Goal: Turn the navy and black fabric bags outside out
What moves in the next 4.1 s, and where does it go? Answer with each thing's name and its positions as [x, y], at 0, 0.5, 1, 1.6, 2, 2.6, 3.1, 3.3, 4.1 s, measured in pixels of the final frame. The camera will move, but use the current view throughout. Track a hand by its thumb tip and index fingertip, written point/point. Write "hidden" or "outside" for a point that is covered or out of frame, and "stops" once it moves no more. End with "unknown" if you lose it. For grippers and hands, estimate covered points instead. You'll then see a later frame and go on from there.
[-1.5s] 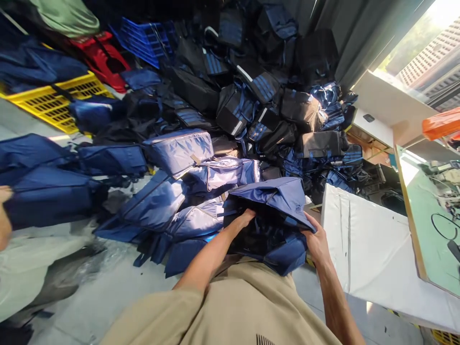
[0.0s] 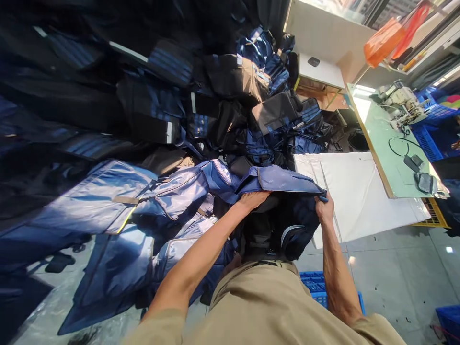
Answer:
black and navy fabric bag: [279, 209] [272, 199] [265, 203] [268, 195] [268, 193] [266, 185] [260, 190] [256, 196] [260, 199]
left hand: [269, 192]/[278, 188] [267, 166]/[268, 171] [267, 176]/[268, 182] [261, 200]/[258, 180] [259, 195]/[258, 196] [250, 204]/[253, 200] [235, 220]/[239, 213] [233, 228]/[237, 221] [260, 234]/[257, 232]
right hand: [316, 195]/[316, 193] [298, 184]/[302, 179] unknown

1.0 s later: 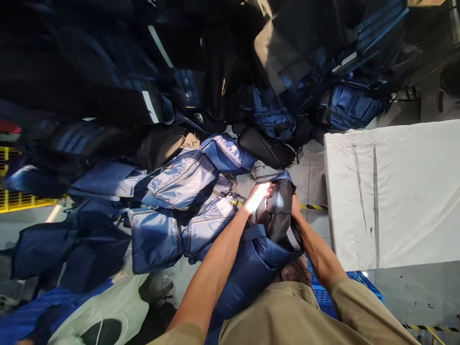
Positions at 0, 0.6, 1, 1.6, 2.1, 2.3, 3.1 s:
black and navy fabric bag: [270, 225] [275, 214] [274, 216] [267, 214] [261, 212] [256, 219] [262, 223]
left hand: [274, 183]/[277, 187] [262, 228]/[259, 196] [256, 230]/[255, 227] [240, 249]/[247, 238] [230, 246]/[238, 232] [229, 253]/[237, 238] [259, 276]/[257, 267]

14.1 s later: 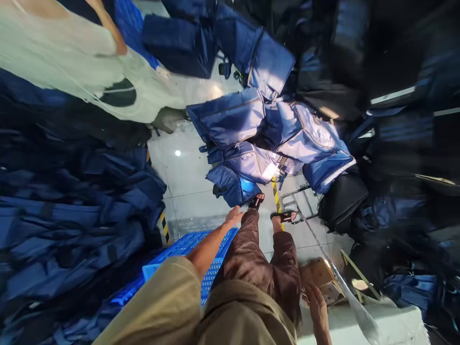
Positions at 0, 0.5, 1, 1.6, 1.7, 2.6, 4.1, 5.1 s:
navy-lined black bag with strap: [231, 185] [230, 180] [236, 200] [296, 227] outside outside outside [325, 286]
left hand: [244, 213]/[241, 208] [241, 201]/[238, 199] [235, 195]/[233, 199] unknown
right hand: [306, 285]/[302, 287] [293, 256]/[294, 255] [281, 253]/[286, 242] [331, 289]/[328, 258] [346, 318]/[388, 320] unknown

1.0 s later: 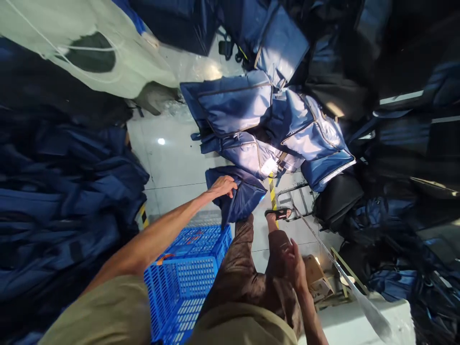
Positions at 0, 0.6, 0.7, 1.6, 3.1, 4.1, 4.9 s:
navy-lined black bag with strap: [237, 194] [341, 227] hidden hidden outside [331, 286] [421, 339]
right hand: [284, 253]/[289, 241] [366, 298]/[379, 264] [401, 336]/outside unknown

